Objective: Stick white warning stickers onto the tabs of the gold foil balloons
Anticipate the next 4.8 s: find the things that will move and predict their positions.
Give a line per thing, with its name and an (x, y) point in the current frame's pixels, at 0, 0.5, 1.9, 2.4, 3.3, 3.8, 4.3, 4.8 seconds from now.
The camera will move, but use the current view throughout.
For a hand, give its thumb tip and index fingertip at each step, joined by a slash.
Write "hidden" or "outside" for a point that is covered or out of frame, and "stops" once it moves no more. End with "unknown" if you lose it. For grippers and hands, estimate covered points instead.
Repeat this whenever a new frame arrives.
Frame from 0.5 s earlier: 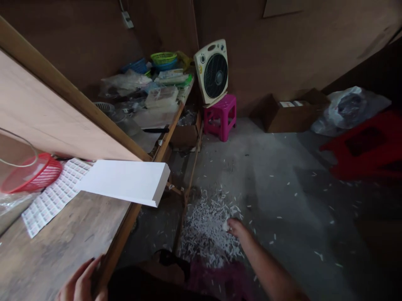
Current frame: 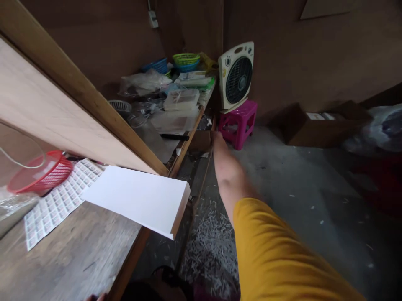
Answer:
warning sticker sheet: (60, 205) (60, 205) (49, 207) (33, 218) hidden hidden hidden hidden

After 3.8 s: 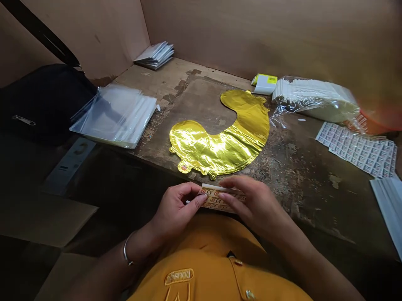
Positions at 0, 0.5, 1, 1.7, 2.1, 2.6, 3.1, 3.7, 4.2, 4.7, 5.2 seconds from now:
warning sticker sheet: (217, 199) (205, 188) (200, 187) (197, 187) (198, 188) (198, 184) (201, 190) (205, 194) (215, 199) (213, 198) (199, 187)
left hand: (208, 196)/(207, 198) (198, 186)/(202, 186) (197, 186)/(198, 188) (195, 190)/(199, 190) (197, 190)/(203, 192) (196, 191)/(204, 191) (199, 191)/(206, 191) (197, 187)/(207, 190) (202, 189)/(204, 192) (201, 191)/(205, 185) (183, 183)/(184, 185)
right hand: (224, 192)/(222, 188) (207, 182)/(210, 187) (203, 181)/(201, 179) (197, 185)/(197, 186) (201, 182)/(199, 186) (199, 185)/(200, 190) (204, 182)/(203, 184) (211, 178)/(209, 180) (209, 176)/(208, 178) (208, 176)/(209, 180) (196, 153)/(196, 157)

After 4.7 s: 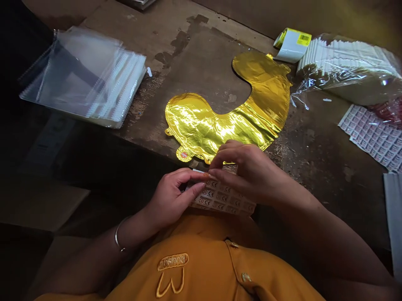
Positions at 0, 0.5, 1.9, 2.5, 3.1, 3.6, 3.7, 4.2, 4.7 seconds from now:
warning sticker sheet: (220, 196) (203, 182) (199, 178) (199, 177) (197, 176) (198, 176) (198, 176) (199, 175) (194, 180)
left hand: (204, 185)/(208, 178) (182, 175)/(183, 177) (182, 174)/(182, 177) (182, 174)/(183, 177) (182, 173)/(182, 177) (182, 172)/(181, 176) (182, 172)/(181, 176) (182, 170)/(182, 174) (176, 176)/(177, 179)
right hand: (215, 169)/(216, 174) (199, 138)/(199, 143) (193, 143)/(193, 149) (194, 143)/(194, 149) (193, 143)/(194, 150) (193, 144)/(193, 150) (193, 145)/(194, 150) (198, 135)/(206, 131) (196, 161)/(190, 152)

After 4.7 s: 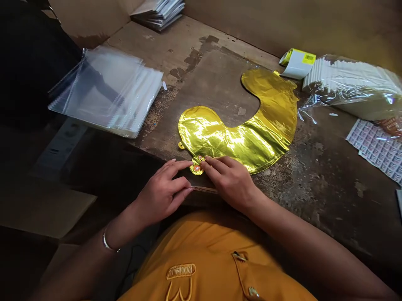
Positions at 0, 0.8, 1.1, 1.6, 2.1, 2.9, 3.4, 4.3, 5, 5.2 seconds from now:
gold foil balloon: (242, 144) (244, 135) (245, 134) (244, 137) (244, 138) (277, 106) (276, 100) stops
warning sticker sheet: (206, 191) (216, 189) (219, 191) (217, 190) (214, 193) (215, 192) (220, 194) (212, 193) stops
left hand: (188, 187)/(189, 189) (190, 183)/(190, 187) (200, 182)/(199, 184) (205, 180)/(200, 183) (202, 179)/(200, 183) (203, 180)/(198, 183) (210, 193)/(207, 188) (211, 191)/(216, 194) (211, 197)/(215, 199) (210, 195)/(214, 199)
right hand: (208, 172)/(202, 162) (203, 148)/(216, 160) (207, 144)/(213, 154) (213, 164)/(208, 150) (237, 151)/(232, 155) (275, 124)/(278, 120) (230, 189)/(233, 193) (216, 195)/(216, 190) (218, 193)/(218, 198) (218, 196)/(216, 194)

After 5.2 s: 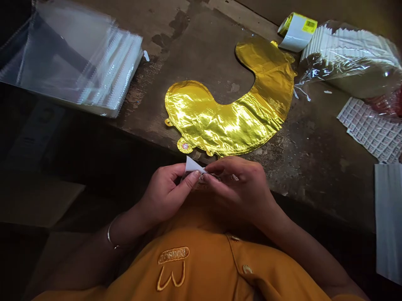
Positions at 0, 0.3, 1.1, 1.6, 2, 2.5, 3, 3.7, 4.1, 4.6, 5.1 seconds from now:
warning sticker sheet: (201, 173) (201, 175) (205, 171) (211, 190) (209, 190) (205, 180) (200, 172) (197, 170) stops
left hand: (199, 174)/(204, 178) (201, 177)/(204, 182) (206, 174)/(210, 170) (205, 179)/(210, 176) (203, 179)/(207, 175) (193, 172)/(199, 168) (175, 159)/(179, 164) (176, 158)/(181, 164) stops
right hand: (208, 175)/(206, 173) (207, 175)/(204, 177) (202, 187)/(201, 182) (209, 171)/(212, 180) (211, 172)/(216, 183) (213, 168)/(215, 175) (201, 127)/(204, 134) (196, 134)/(197, 138) (196, 135)/(199, 140) (195, 135)/(198, 141) (191, 134)/(197, 129)

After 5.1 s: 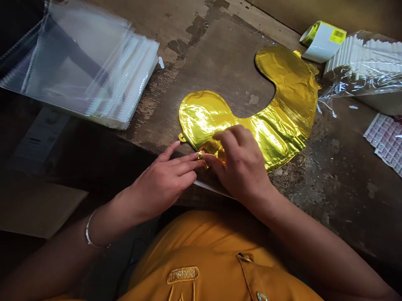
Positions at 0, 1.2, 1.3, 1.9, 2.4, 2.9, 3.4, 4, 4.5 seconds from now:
gold foil balloon: (260, 132) (266, 130) (269, 128) (260, 136) (277, 93) (303, 88) (310, 87) stops
warning sticker sheet: (210, 190) (216, 191) (218, 192) (224, 193) (216, 196) (219, 198) (228, 201) (218, 204) (215, 204)
left hand: (189, 177)/(196, 182) (188, 178)/(189, 184) (187, 179)/(190, 183) (203, 179)/(204, 182) (199, 178)/(200, 184) (201, 177)/(201, 183) (214, 201)/(196, 199) (215, 196)/(225, 193) (216, 199)/(219, 190)
right hand: (206, 150)/(213, 144) (205, 152)/(213, 158) (208, 141)/(220, 156) (243, 119)/(237, 120) (283, 97)/(281, 97) (280, 108)/(279, 107) (247, 199)/(248, 198) (248, 188)/(245, 188) (233, 207)/(234, 205)

